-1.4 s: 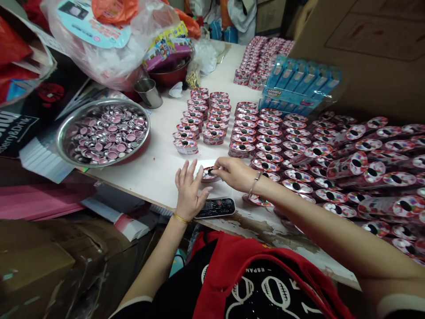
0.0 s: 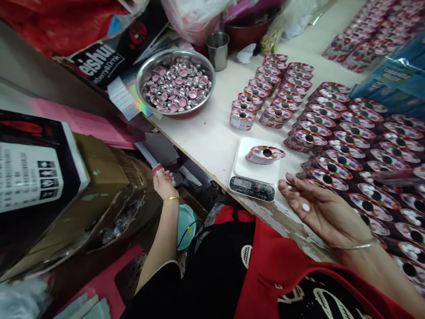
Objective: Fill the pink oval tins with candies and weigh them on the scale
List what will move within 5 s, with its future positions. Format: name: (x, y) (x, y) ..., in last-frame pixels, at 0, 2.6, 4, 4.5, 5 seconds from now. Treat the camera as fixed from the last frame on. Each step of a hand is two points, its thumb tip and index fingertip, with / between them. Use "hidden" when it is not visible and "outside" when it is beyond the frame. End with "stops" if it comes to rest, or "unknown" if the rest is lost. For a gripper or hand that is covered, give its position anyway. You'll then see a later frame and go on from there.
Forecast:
small pale pink candy: (305, 207) (182, 130) hidden hidden hidden
left hand: (158, 171)/(163, 170) (204, 183)/(205, 185) (311, 234)/(319, 234) (290, 162)/(286, 160) (233, 142)/(233, 137)
right hand: (292, 183)/(290, 177) (180, 136)/(180, 135) (333, 222)/(306, 213) (321, 215)/(292, 206) (308, 238)/(288, 227)

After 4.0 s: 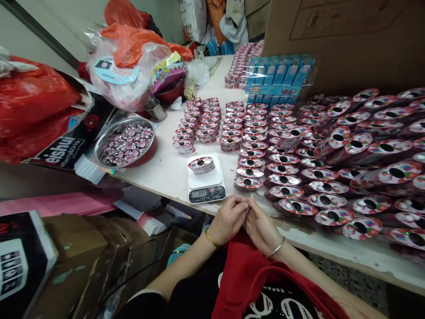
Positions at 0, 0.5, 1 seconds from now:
left hand: (245, 211)/(251, 207) (203, 166)/(203, 166) (178, 167)/(179, 163)
right hand: (250, 194)/(238, 196) (238, 192)/(226, 196) (240, 214)/(235, 214)

